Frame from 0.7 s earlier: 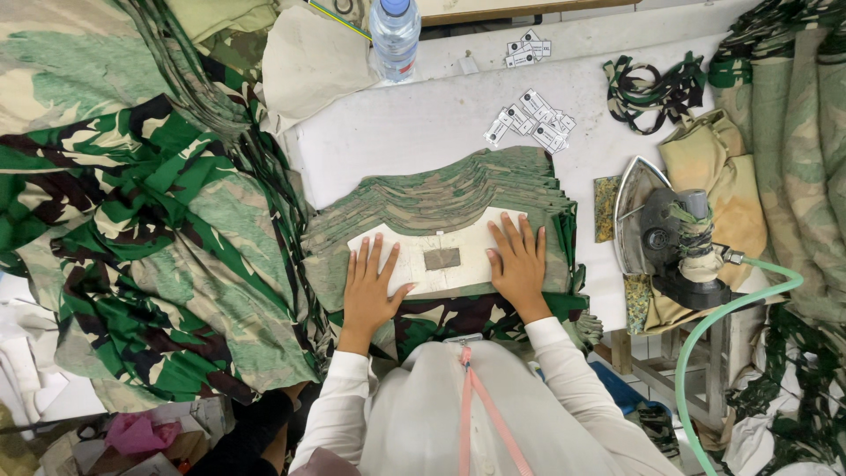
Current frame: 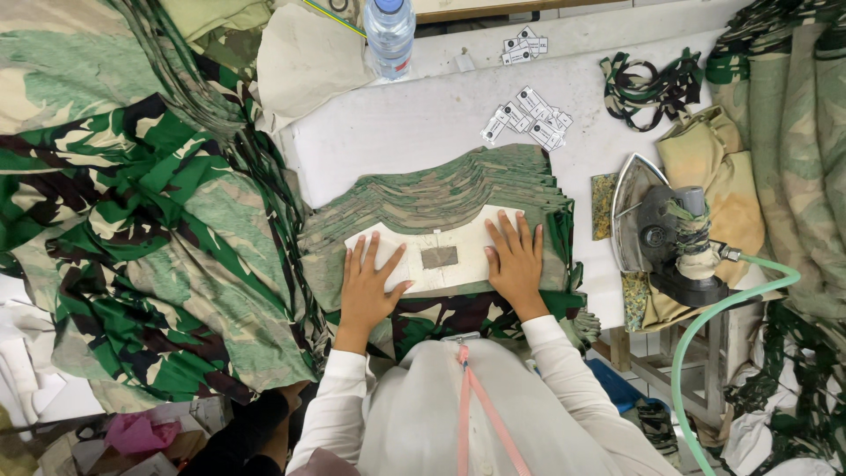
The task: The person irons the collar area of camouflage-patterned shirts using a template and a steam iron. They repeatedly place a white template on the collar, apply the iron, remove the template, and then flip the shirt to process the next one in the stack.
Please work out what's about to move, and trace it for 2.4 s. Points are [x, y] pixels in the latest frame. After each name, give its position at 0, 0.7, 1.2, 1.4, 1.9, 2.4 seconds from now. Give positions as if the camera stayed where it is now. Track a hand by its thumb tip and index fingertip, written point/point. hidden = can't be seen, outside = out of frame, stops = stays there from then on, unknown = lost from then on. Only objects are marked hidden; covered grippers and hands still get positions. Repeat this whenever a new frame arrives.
small white printed label: [494, 126] [494, 126] [494, 126] [480, 125] [480, 120] [437, 258]
left hand: [414, 282]/[404, 245] [417, 284]/[408, 246] [415, 283]/[405, 246] [414, 283]/[406, 246] [413, 281]/[404, 246] [414, 289]/[420, 256]
right hand: [485, 247]/[486, 222] [480, 248]/[488, 224] [503, 133]/[501, 119] [480, 128]/[483, 113] [481, 118]/[483, 109] [442, 255]/[445, 253]

